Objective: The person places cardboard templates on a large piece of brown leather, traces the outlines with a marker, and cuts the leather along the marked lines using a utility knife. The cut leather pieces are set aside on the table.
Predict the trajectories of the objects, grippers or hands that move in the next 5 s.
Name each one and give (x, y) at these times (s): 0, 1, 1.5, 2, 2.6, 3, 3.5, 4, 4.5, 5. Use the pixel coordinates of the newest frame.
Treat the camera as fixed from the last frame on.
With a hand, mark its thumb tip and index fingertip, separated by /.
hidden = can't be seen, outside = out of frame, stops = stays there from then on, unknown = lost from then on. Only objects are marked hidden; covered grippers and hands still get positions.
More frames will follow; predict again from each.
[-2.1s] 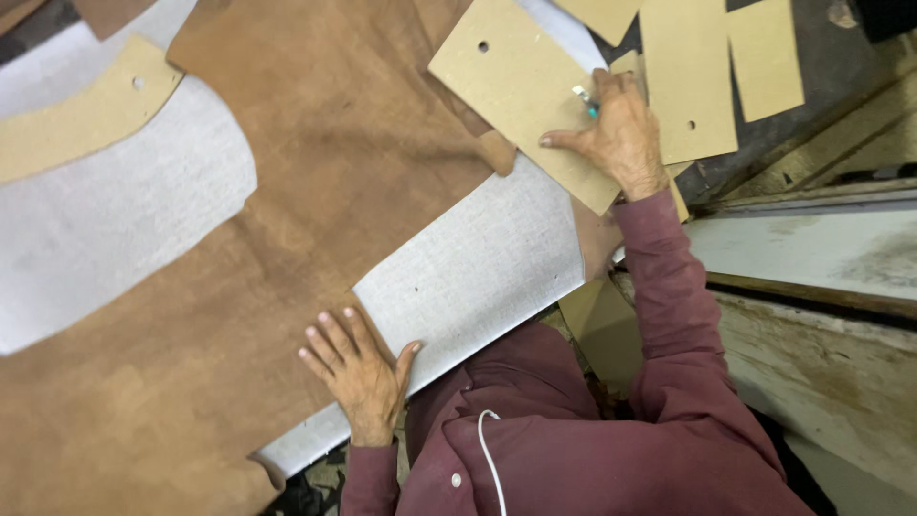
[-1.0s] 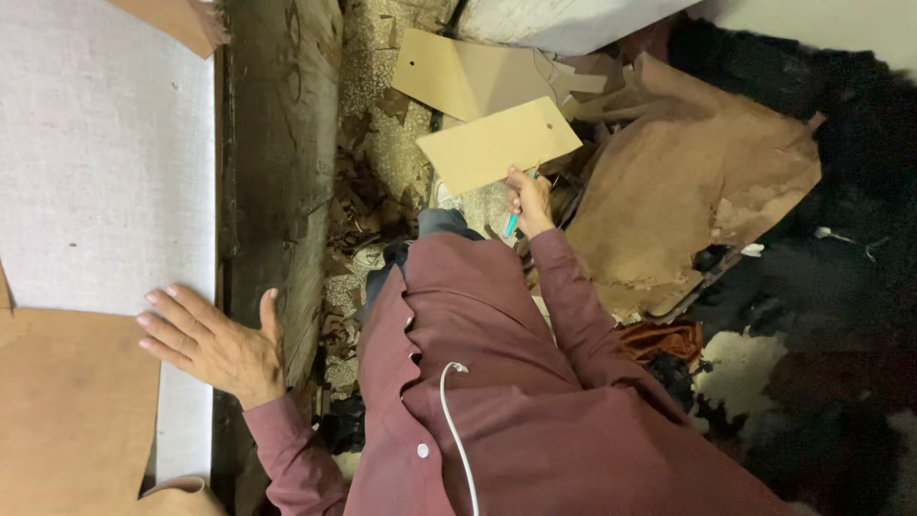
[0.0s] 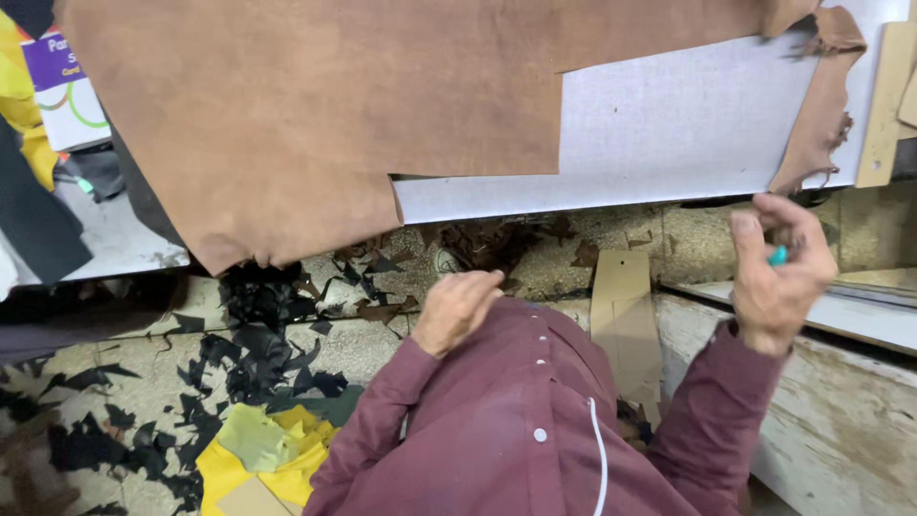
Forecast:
teal utility knife: (778, 255) (853, 91) (713, 151) (576, 209) (767, 140) (743, 189) (741, 216) (704, 212) (703, 205) (708, 200)
large tan-brown leather hide: (330, 100) (485, 116) (529, 90) (579, 61) (571, 74) (548, 111) (537, 93) (474, 64) (461, 49) (474, 44)
left hand: (498, 296)/(498, 275) (251, 181)/(254, 170) unknown
right hand: (747, 222)/(755, 208) (807, 76)/(802, 71) unknown

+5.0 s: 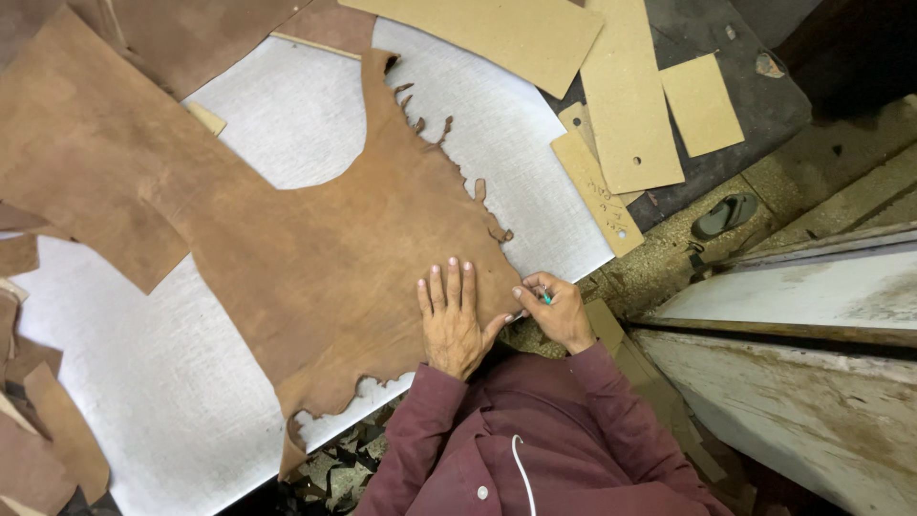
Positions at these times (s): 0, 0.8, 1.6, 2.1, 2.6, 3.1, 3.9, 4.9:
teal utility knife: (543, 295) (545, 293) (567, 270) (564, 284) (565, 290) (586, 283) (716, 352) hidden
large tan-brown leather hide: (308, 258) (330, 261) (376, 225) (389, 241) (387, 245) (375, 260) (442, 281) (348, 253)
left hand: (508, 315)/(465, 262) (507, 370)/(468, 319) (458, 405)/(460, 412) (472, 404)/(472, 423) (463, 423)/(457, 415) (345, 395)/(327, 382) (265, 351)/(252, 340) (198, 310)/(198, 312)
right hand: (518, 291)/(520, 289) (523, 277)/(530, 274) (540, 258)/(549, 254) (537, 263)/(547, 259) (537, 272)/(548, 268) (554, 265)/(560, 268) (678, 337)/(669, 339) unknown

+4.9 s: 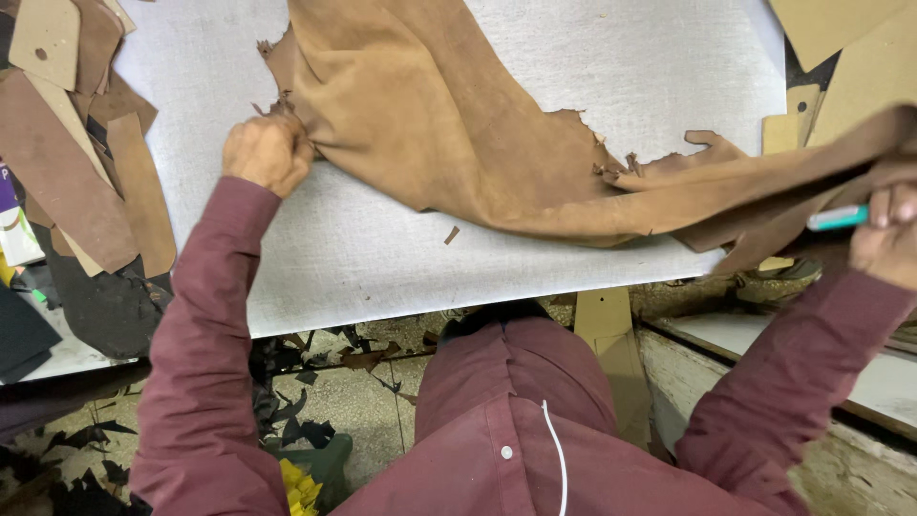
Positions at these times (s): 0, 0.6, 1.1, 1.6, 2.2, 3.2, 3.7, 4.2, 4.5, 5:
teal utility knife: hidden hidden (728, 199) (553, 290) (608, 294) (756, 145) (686, 126) (624, 109) (589, 99) (565, 156)
large tan-brown leather hide: (473, 136) (363, 58) (423, 162) (390, 174) (413, 200) (464, 182) (475, 167) (380, 140) (375, 142) (373, 152)
left hand: (302, 127)/(300, 128) (148, 152)/(131, 156) (296, 226)/(258, 215) (262, 219)/(209, 219) (263, 247)/(227, 246) (366, 126)/(340, 74) (322, 86)/(312, 91) (261, 194)/(194, 180) (283, 225)/(262, 227) (300, 250)/(254, 230)

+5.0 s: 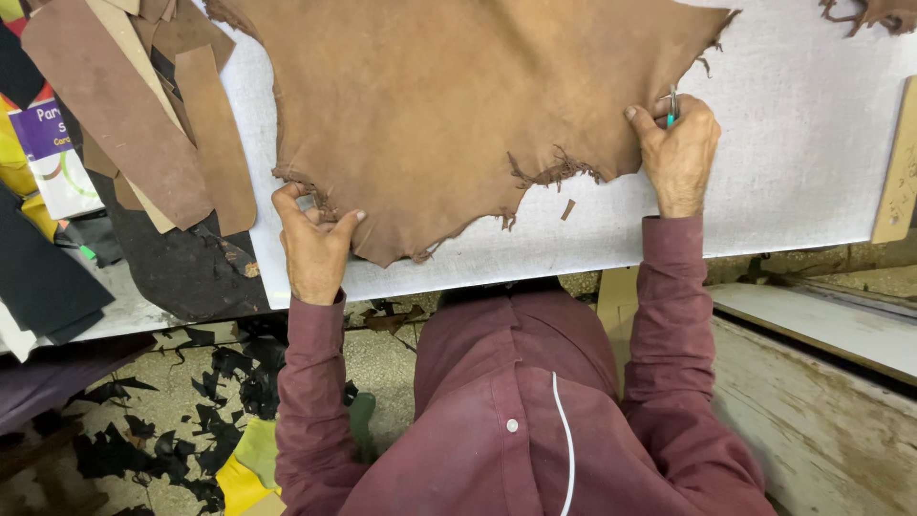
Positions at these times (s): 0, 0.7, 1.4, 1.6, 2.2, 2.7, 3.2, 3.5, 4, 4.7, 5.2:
teal utility knife: (671, 112) (693, 178) (634, 202) (639, 200) outside outside outside outside outside outside outside
large tan-brown leather hide: (451, 100) (489, 128) (520, 75) (524, 20) (524, 20) (524, 20) (524, 20) (524, 20) outside outside outside
left hand: (359, 214)/(306, 190) (481, 123)/(411, 54) (494, 79)/outside (484, 25)/outside (520, 117)/(490, 33) (490, 110)/(466, 39) (487, 107)/(458, 36) (551, 101)/(507, 31) outside (577, 2)/outside (561, 22)/outside
right hand: (636, 113)/(659, 119) (676, 160)/(689, 145) (616, 189)/(653, 154) (618, 187)/(659, 151) outside outside outside outside outside outside outside

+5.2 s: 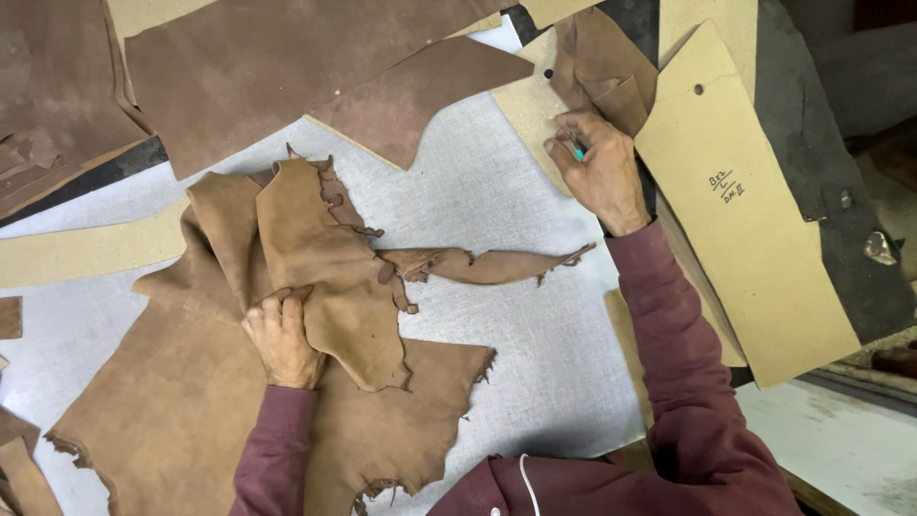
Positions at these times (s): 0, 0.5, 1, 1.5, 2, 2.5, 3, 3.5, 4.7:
teal utility knife: (577, 151) (531, 51) (558, 48) (646, 130) (660, 141) (685, 153) (903, 402) (807, 352) (762, 334)
large tan-brown leather hide: (272, 330) (269, 343) (265, 355) (276, 346) (209, 320) (209, 320) (209, 320) (262, 363) outside
tapered dark brown cut leather piece: (408, 97) (413, 98) (413, 87) (500, 125) (510, 133) (509, 134) (644, 243) (600, 211) (552, 172)
tapered curved cardboard template: (351, 142) (358, 144) (360, 136) (443, 159) (444, 172) (434, 161) (528, 227) (518, 206) (637, 266)
wide dark brown cut leather panel: (272, 64) (272, 64) (272, 64) (272, 64) (435, 60) (407, 52) (387, 65) (266, 109) hidden
left hand: (323, 311)/(308, 287) (317, 310)/(310, 285) (325, 313)/(310, 286) (333, 341)/(332, 273) (410, 121)/(397, 55) (363, 52)/(367, 15) (367, 98)/(352, 32) (346, 314)/(275, 294) (401, 382)/(316, 362)
right hand: (552, 145)/(561, 119) (502, 68)/(529, 47) (522, 25)/(529, 14) (606, 92)/(609, 83) (611, 115)/(610, 92) (646, 131)/(650, 112) (853, 353)/(856, 341) (786, 328)/(800, 319) (716, 322)/(778, 293)

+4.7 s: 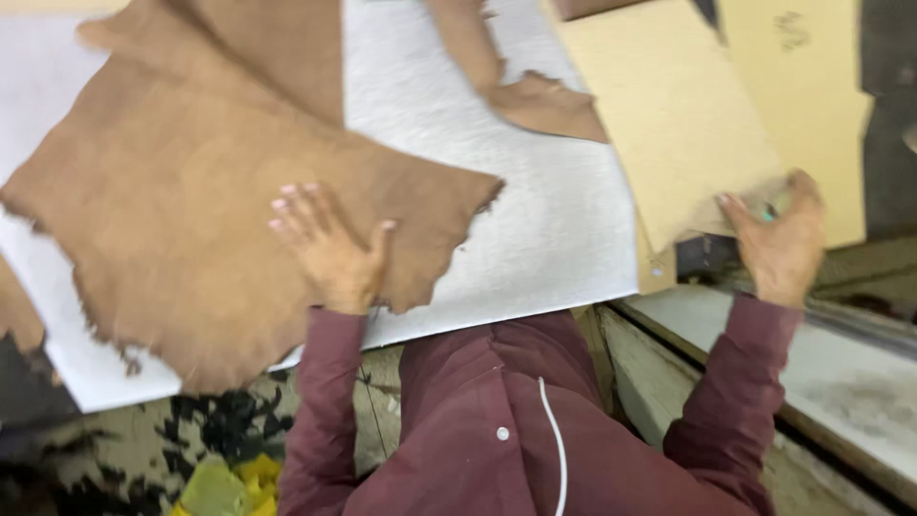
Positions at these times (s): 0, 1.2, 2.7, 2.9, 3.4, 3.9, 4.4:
teal utility knife: (768, 214) hidden hidden hidden (491, 300) (441, 299) (460, 296)
tapered curved cardboard template: (671, 115) (736, 345) (281, 211) (288, 196) (290, 201) (288, 199) (284, 193)
left hand: (393, 218)/(305, 178) (255, 251)/(171, 203) (109, 227)/(82, 199) (108, 229)/(79, 201) (107, 240)/(70, 212) (111, 235)/(70, 206) (106, 233)/(61, 206)
right hand: (725, 199)/(797, 173) (793, 505)/(813, 512) (431, 189)/(433, 185) (479, 170)/(476, 162) (474, 284)/(477, 267) (405, 301)/(422, 253) (423, 292)/(438, 252)

